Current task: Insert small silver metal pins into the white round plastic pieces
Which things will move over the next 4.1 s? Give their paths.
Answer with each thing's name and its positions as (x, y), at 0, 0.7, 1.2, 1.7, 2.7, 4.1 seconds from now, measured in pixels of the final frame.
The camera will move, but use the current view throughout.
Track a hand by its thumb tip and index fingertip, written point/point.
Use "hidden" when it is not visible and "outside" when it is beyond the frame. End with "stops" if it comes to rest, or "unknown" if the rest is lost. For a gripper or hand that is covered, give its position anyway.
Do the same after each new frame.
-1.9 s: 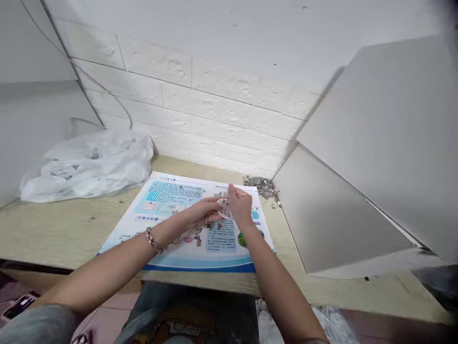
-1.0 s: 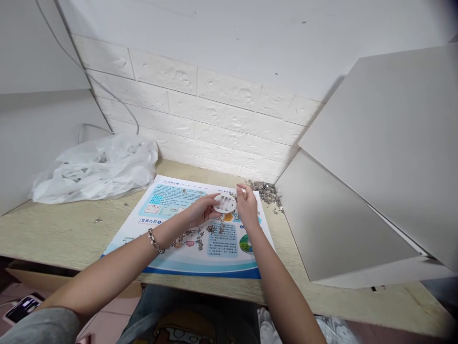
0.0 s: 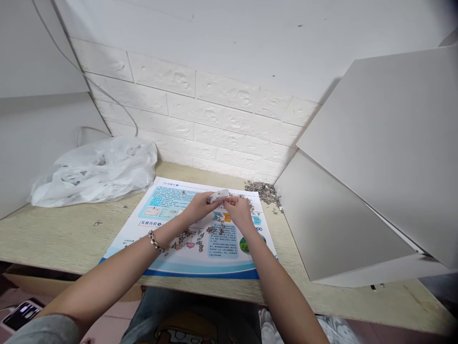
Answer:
white round plastic piece: (220, 196) (219, 194) (219, 196) (225, 201) (215, 192) (212, 204)
left hand: (220, 201)/(217, 207) (211, 199)/(222, 192) (220, 202)/(223, 200) (218, 205)/(230, 197) (215, 196)/(219, 191) (216, 201)/(216, 201)
right hand: (225, 202)/(225, 209) (225, 199)/(223, 199) (223, 201)/(221, 202) (226, 200)/(233, 207) (225, 201)/(229, 206) (218, 203)/(220, 216)

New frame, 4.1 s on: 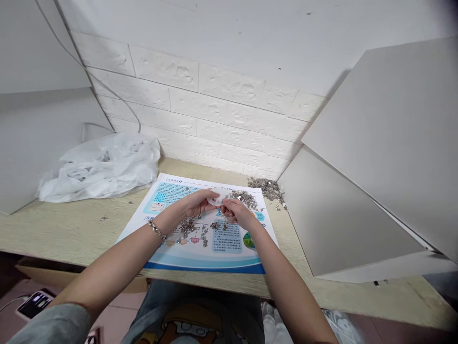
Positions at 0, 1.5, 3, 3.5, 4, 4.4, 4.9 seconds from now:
white round plastic piece: (216, 201) (220, 192) (183, 180) stops
white round plastic piece: hidden hidden hidden hidden (102, 137) (212, 186) (222, 200)
left hand: (219, 197)/(219, 198) (218, 199)/(222, 193) (111, 170)/(103, 159) (109, 169)/(86, 156) (109, 139)/(96, 136) (214, 183)/(212, 185) (221, 205)/(224, 200)
right hand: (222, 200)/(223, 213) (220, 206)/(224, 206) (229, 197)/(227, 198) (215, 225)/(213, 223) (218, 217)/(220, 222) (230, 196)/(228, 197) (229, 194)/(229, 192)

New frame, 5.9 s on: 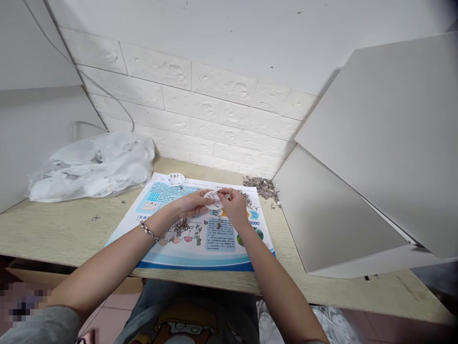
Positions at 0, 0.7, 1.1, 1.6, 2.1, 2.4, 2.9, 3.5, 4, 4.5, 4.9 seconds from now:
white round plastic piece: (213, 200) (209, 212) (210, 212) (210, 212) (210, 213) (210, 213) (213, 206) stops
left hand: (216, 203)/(220, 196) (216, 210)/(210, 211) (215, 213)/(214, 212) (213, 214)/(217, 212) (215, 213)/(217, 211) (215, 214)/(216, 212) (218, 203)/(220, 200) (219, 198)/(223, 200) (217, 196)/(222, 196) stops
right hand: (221, 194)/(219, 193) (215, 201)/(210, 202) (215, 201)/(210, 200) (214, 203)/(210, 204) (214, 200)/(212, 206) (215, 202)/(212, 206) (218, 197)/(217, 201) (220, 196)/(220, 200) stops

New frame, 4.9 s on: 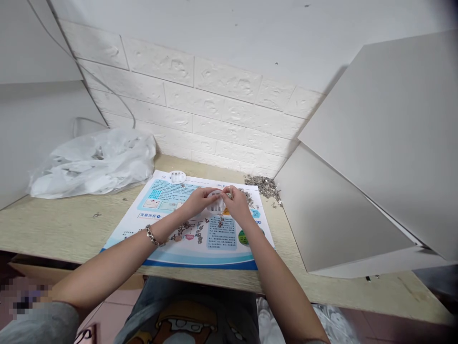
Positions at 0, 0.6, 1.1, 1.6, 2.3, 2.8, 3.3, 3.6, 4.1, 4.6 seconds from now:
thin stick tool: (224, 209) (233, 198) (242, 189) (237, 192) (245, 191) (240, 192) (241, 191) (238, 189) (244, 192) (239, 192)
left hand: (220, 195)/(225, 194) (218, 195)/(223, 195) (222, 199)/(225, 199) (224, 207)/(227, 202) (224, 207)/(227, 203) (224, 207)/(226, 205) (225, 207)/(226, 206) (224, 206)/(230, 201) stops
right hand: (223, 194)/(223, 196) (221, 195)/(220, 194) (234, 184)/(227, 194) (225, 186)/(225, 200) (235, 182)/(230, 197) (228, 185)/(227, 199) (228, 184)/(227, 198) (226, 183)/(228, 198) (233, 183)/(229, 198) (227, 186)/(229, 200)

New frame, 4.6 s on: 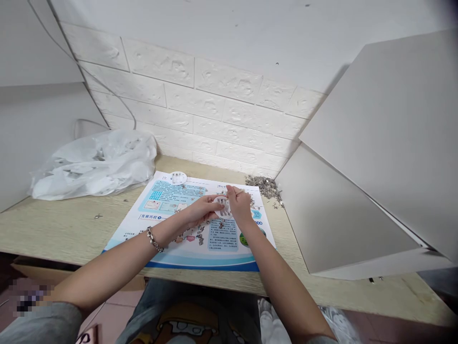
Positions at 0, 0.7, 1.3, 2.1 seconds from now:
white round plastic piece: (223, 205) (214, 191) (211, 191) (210, 192)
thin stick tool: (240, 193) (252, 183) (239, 195) (225, 210)
left hand: (226, 208)/(232, 202) (214, 192)/(216, 188) (210, 190)/(210, 188) (211, 191)/(209, 190)
right hand: (228, 186)/(230, 201) (247, 182)/(239, 188) (226, 222)/(223, 223) (225, 217)/(222, 217)

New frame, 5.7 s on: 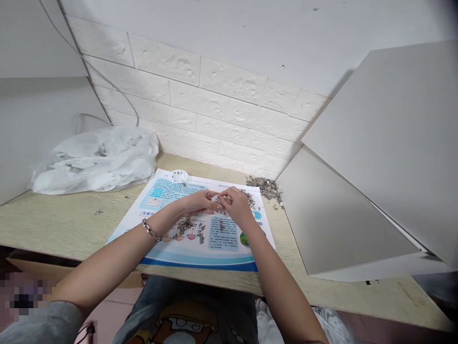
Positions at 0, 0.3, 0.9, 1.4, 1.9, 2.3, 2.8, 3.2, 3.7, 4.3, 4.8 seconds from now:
white round plastic piece: (218, 202) (218, 202) (221, 204) (225, 211) (225, 212) (225, 213) (222, 213) (222, 212) (225, 214) stops
left hand: (223, 209)/(229, 201) (222, 209)/(230, 200) (223, 209)/(231, 196) (228, 216)/(234, 209) (228, 216)/(233, 212) (229, 217)/(233, 211) (224, 218)/(230, 214) (225, 218)/(230, 214) (227, 217)/(230, 216) (228, 221)/(230, 217) (228, 221)/(229, 218)
right hand: (222, 198)/(219, 200) (221, 199)/(218, 201) (224, 190)/(224, 199) (227, 187)/(231, 203) (230, 186)/(229, 202) (229, 186)/(228, 202) (225, 188)/(230, 204) (225, 189)/(231, 204) (232, 186)/(230, 202) (228, 187)/(231, 203) (228, 188)/(230, 203)

